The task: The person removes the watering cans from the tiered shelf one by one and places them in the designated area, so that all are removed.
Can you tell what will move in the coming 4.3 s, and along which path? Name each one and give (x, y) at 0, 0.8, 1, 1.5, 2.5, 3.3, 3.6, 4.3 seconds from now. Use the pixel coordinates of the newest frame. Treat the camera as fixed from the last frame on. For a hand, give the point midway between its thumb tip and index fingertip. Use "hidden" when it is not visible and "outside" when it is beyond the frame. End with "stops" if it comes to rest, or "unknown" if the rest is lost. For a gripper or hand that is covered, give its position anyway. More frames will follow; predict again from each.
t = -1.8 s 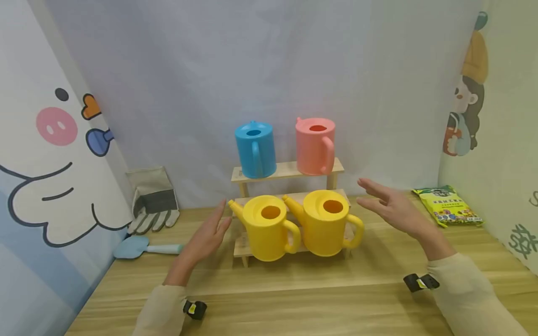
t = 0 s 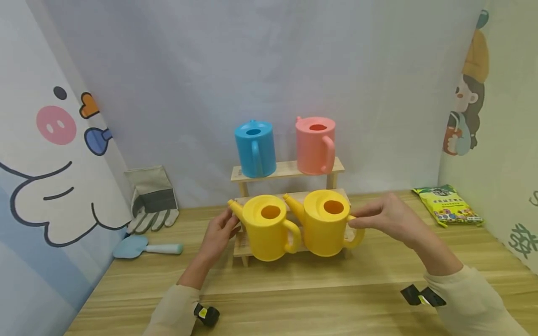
yellow watering can: (325, 224) (323, 223) (323, 223) (327, 221) (350, 201) (380, 184) (391, 176) (393, 173)
right hand: (340, 218) (339, 215) (339, 214) (342, 211) (367, 194) (398, 179) (406, 173) (404, 175)

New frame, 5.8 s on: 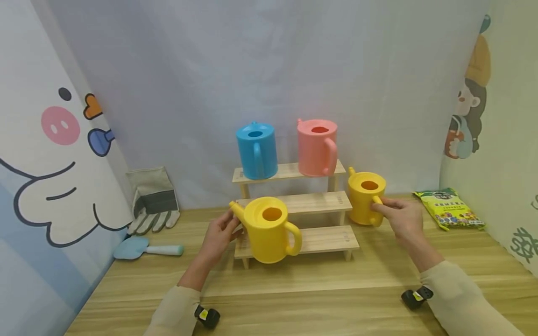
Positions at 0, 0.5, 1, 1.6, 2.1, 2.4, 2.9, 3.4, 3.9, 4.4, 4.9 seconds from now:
right hand: (366, 200) (358, 200) (358, 201) (359, 199) (360, 200) (359, 199) (359, 199) (361, 187) (325, 198) (300, 210) (290, 220)

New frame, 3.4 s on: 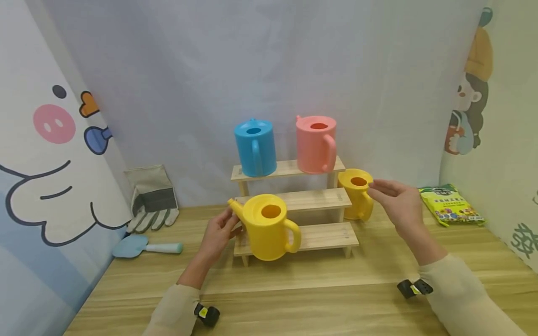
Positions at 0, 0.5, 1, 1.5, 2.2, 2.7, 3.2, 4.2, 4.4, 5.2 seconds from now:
right hand: (361, 184) (324, 195) (299, 207) (289, 217) (283, 222) (281, 221) (281, 221) (283, 222) (283, 222) (291, 215)

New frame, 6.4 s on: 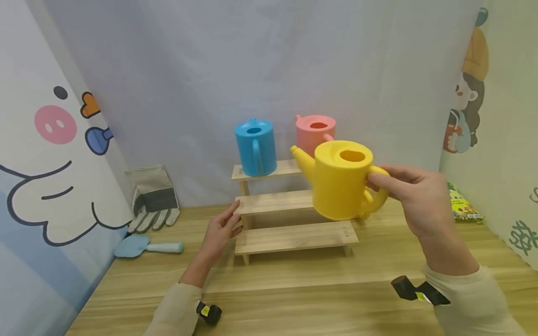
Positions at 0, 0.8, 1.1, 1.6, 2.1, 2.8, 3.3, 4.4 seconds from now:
yellow watering can: (340, 180) (390, 156) (400, 153) (401, 153) (400, 160) (394, 177) (387, 184) (386, 190)
right hand: (360, 172) (412, 151) (419, 147) (416, 151) (409, 162) (398, 178) (390, 183) (389, 190)

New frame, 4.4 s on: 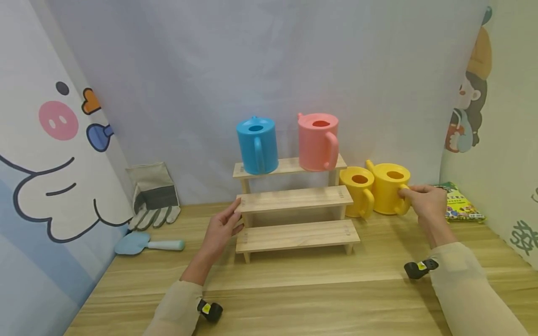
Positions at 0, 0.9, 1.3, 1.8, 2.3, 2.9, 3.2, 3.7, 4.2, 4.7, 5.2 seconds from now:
pink watering can: (318, 142) (318, 142) (318, 142) (318, 142) (318, 142) (318, 142) (318, 142) (317, 142) (317, 141) (319, 142) (333, 146)
right hand: (390, 189) (391, 188) (390, 188) (397, 176) (377, 162) (330, 142) (321, 141) (321, 137) (322, 139) (326, 141) (342, 145)

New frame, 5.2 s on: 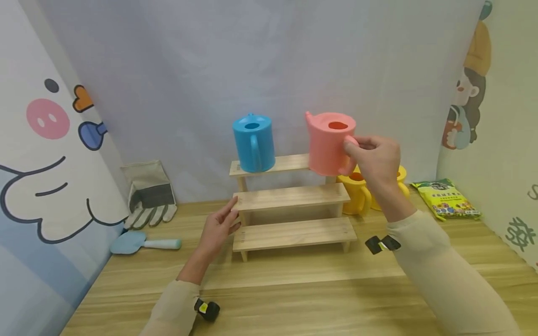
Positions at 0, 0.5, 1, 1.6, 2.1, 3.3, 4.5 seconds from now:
pink watering can: (330, 144) (349, 155) (366, 168) (378, 183) (384, 188) (380, 215) (375, 227)
right hand: (339, 143) (359, 155) (376, 170) (390, 186) (394, 192) (387, 217) (383, 230)

